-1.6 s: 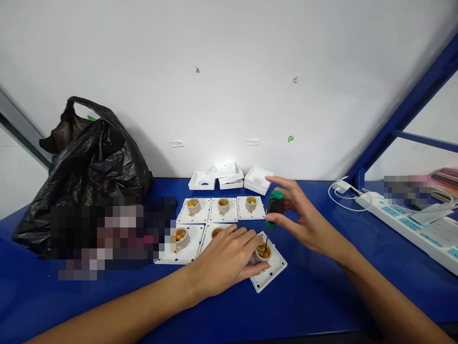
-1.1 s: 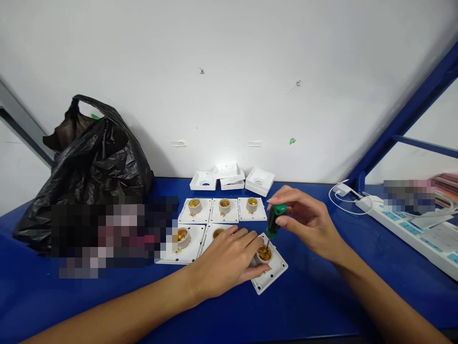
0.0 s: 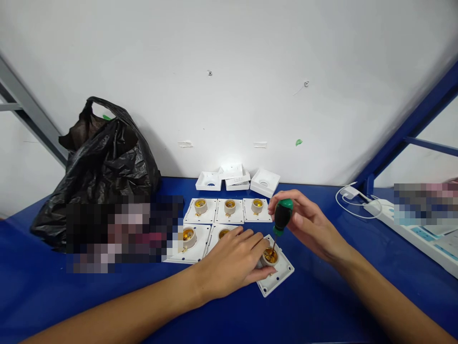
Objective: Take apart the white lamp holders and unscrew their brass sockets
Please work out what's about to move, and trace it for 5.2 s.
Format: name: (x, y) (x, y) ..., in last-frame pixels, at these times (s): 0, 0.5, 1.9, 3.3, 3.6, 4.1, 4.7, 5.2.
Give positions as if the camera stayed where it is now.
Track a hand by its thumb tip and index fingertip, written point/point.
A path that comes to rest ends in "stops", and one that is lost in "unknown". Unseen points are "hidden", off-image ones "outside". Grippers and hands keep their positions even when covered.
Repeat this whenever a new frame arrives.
right hand: (287, 214)/(275, 201) (285, 214)/(274, 196) (287, 203)/(278, 184) (279, 238)/(280, 212) (271, 241)/(284, 209) (280, 234)/(271, 211) (280, 226)/(272, 205) (276, 225)/(269, 205)

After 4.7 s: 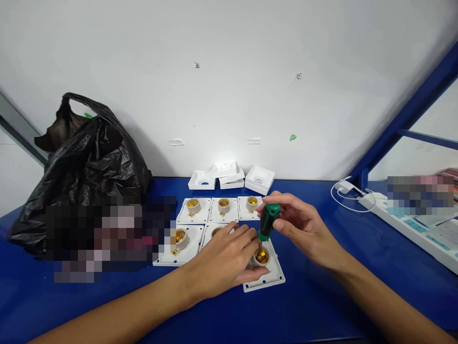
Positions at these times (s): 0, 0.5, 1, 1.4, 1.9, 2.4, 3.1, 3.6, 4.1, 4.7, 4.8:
right hand: (272, 226)/(263, 204) (268, 225)/(260, 204) (265, 233)/(258, 204) (268, 234)/(261, 208) (274, 229)/(262, 213) (271, 220)/(264, 199) (264, 230)/(262, 208) (279, 216)/(265, 199) (277, 220)/(265, 202) (281, 212)/(268, 200) (280, 213)/(268, 200)

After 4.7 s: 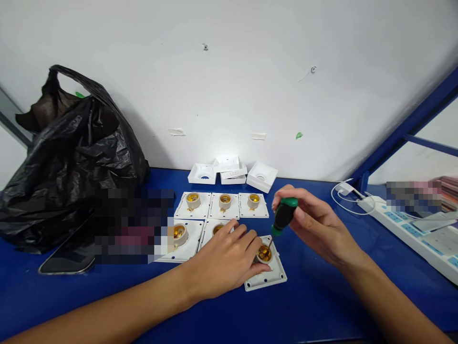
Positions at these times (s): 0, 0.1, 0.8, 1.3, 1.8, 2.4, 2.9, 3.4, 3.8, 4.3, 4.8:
green and black screwdriver: (281, 220) (282, 221) (280, 215) (279, 216) (279, 214) (277, 212) (277, 221) (280, 219) (300, 188) (315, 181) (316, 179)
brass socket with ceramic collar: (264, 254) (264, 254) (264, 254) (264, 255) (264, 256) (264, 254) (264, 255) (264, 253) (272, 245) (286, 231) (297, 219)
left hand: (273, 269)/(255, 250) (273, 268)/(254, 250) (273, 269)/(255, 249) (275, 269)/(255, 249) (275, 270)/(259, 250) (275, 269)/(258, 245) (275, 270)/(259, 250) (274, 267)/(261, 245) (272, 252)/(272, 237) (287, 225)/(300, 233) (288, 224)/(298, 219)
right hand: (292, 212)/(280, 200) (291, 213)/(279, 199) (287, 211)/(276, 193) (287, 210)/(274, 190) (286, 205)/(276, 188) (287, 202)/(280, 184) (278, 221)/(275, 198) (291, 211)/(281, 196) (311, 170)/(308, 163) (326, 167)/(324, 161) (323, 167)/(322, 160)

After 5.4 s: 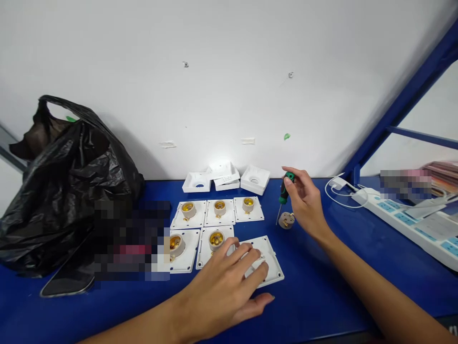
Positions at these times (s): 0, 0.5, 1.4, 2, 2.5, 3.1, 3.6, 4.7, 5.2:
green and black screwdriver: (284, 194) (281, 197) (278, 203) (280, 202) (267, 216) (277, 195) (286, 192) (273, 225) (280, 226)
white square lamp holder base plate: (260, 261) (260, 264) (265, 274) (264, 274) (264, 274) (237, 251) (220, 244) (210, 245) (210, 245)
white lamp holder with brass socket: (215, 246) (215, 246) (215, 246) (216, 247) (224, 238) (268, 285) (261, 257) stops
left hand: (273, 295)/(266, 274) (264, 296)/(259, 275) (260, 280)/(256, 263) (224, 251)/(212, 245) (230, 243)/(220, 235) (269, 297)/(271, 268) (263, 264)/(257, 247) (256, 274)/(252, 254) (259, 274)/(253, 255)
right hand: (286, 178)/(281, 169) (280, 184)/(280, 175) (274, 193)/(277, 182) (279, 185)/(281, 180) (259, 205)/(263, 195) (277, 187)/(290, 180) (284, 187)/(303, 178) (261, 227)/(264, 204) (263, 214)/(275, 222)

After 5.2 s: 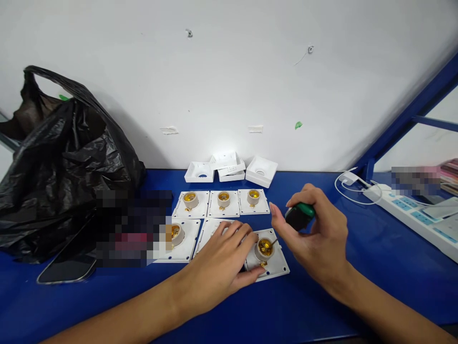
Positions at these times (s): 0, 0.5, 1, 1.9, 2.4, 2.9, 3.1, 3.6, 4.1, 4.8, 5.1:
green and black screwdriver: (294, 221) (289, 212) (285, 225) (285, 220) (283, 217) (281, 214) (283, 216) (276, 221) (270, 219) (267, 217) (267, 215)
right hand: (274, 206)/(289, 216) (272, 220)/(265, 188) (291, 231)/(279, 214) (297, 216)/(280, 202) (295, 206)/(279, 197) (278, 211)/(274, 184) (278, 219)/(280, 189) (272, 225)/(275, 193) (266, 229)/(275, 195) (270, 221)/(268, 193) (270, 219)/(268, 191)

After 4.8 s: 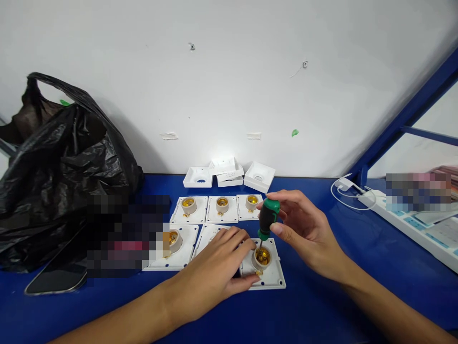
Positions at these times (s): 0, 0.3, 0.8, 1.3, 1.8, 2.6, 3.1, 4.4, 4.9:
right hand: (269, 227)/(267, 199) (269, 225)/(267, 197) (267, 221)/(270, 193) (265, 223)/(280, 198) (263, 228)/(280, 203) (263, 231)/(281, 204) (265, 229)/(266, 196) (264, 228)/(269, 198) (264, 231)/(269, 199)

